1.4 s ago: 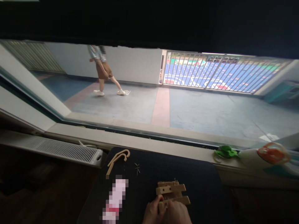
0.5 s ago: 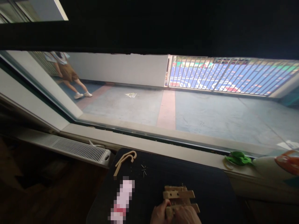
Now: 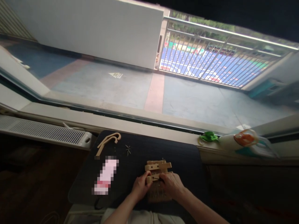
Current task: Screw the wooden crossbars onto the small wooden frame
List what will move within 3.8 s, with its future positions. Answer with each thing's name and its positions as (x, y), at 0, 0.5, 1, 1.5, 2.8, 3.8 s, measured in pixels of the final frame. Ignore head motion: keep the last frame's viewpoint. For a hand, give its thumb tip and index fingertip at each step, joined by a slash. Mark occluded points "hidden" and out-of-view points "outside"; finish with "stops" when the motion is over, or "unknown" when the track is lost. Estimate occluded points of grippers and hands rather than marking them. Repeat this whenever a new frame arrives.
right hand: (162, 181)/(162, 181) (160, 179)/(159, 181) (158, 176)/(159, 180) (157, 181)/(156, 185) (155, 181)/(154, 183) (155, 177)/(156, 180)

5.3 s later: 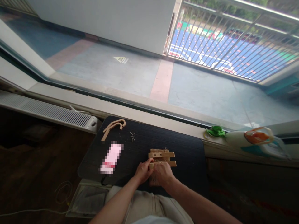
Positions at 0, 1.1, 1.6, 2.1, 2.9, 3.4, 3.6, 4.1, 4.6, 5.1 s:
right hand: (158, 169)/(156, 171) (160, 167)/(160, 170) (161, 168)/(159, 167) (159, 171)/(158, 172) (158, 168)/(158, 171) (160, 164)/(160, 166) (160, 166)/(160, 167) (158, 166)/(158, 168) (158, 169)/(157, 171) (161, 164)/(162, 167)

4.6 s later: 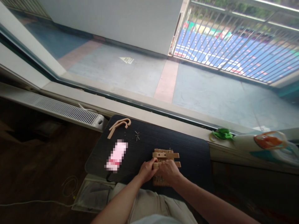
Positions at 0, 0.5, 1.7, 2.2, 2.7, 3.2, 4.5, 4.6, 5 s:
small black-handled screwdriver: (164, 164) (164, 164) (162, 166) (162, 165) (166, 167) (169, 168) (179, 165) stops
left hand: (157, 169)/(158, 163) (158, 168)/(158, 164) (158, 168)/(158, 164) (157, 168)/(158, 163) (158, 168)/(159, 163) (157, 168)/(158, 163) (159, 170)/(153, 167) stops
right hand: (163, 169)/(162, 171) (166, 164)/(166, 167) (165, 167)/(163, 168) (164, 167)/(164, 169) (166, 169)/(163, 170) (173, 173)/(171, 174) (179, 167)/(178, 170) stops

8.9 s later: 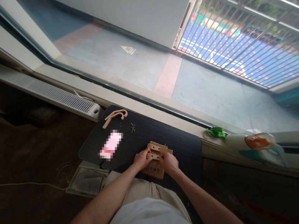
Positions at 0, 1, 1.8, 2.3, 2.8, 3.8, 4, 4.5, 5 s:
left hand: (150, 159)/(150, 154) (150, 159)/(150, 154) (150, 159)/(150, 153) (154, 164)/(156, 161) (154, 167)/(156, 165) stops

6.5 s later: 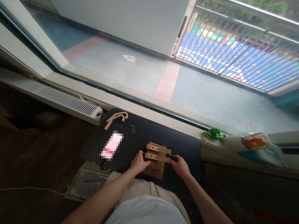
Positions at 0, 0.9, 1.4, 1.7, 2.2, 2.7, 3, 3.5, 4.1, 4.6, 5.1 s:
small black-handled screwdriver: (173, 158) (170, 159) (169, 157) (163, 158) hidden hidden hidden hidden hidden hidden hidden
left hand: (148, 162)/(143, 155) (148, 165)/(144, 159) (148, 165)/(144, 159) (149, 160)/(147, 154) (148, 161)/(150, 156) stops
right hand: (172, 160)/(171, 159) (169, 161)/(169, 162) (169, 158)/(170, 157) (164, 160)/(164, 162) (162, 161)/(160, 163) (163, 161)/(160, 161) (163, 161)/(162, 163) (163, 161)/(161, 162) (161, 162)/(159, 162) stops

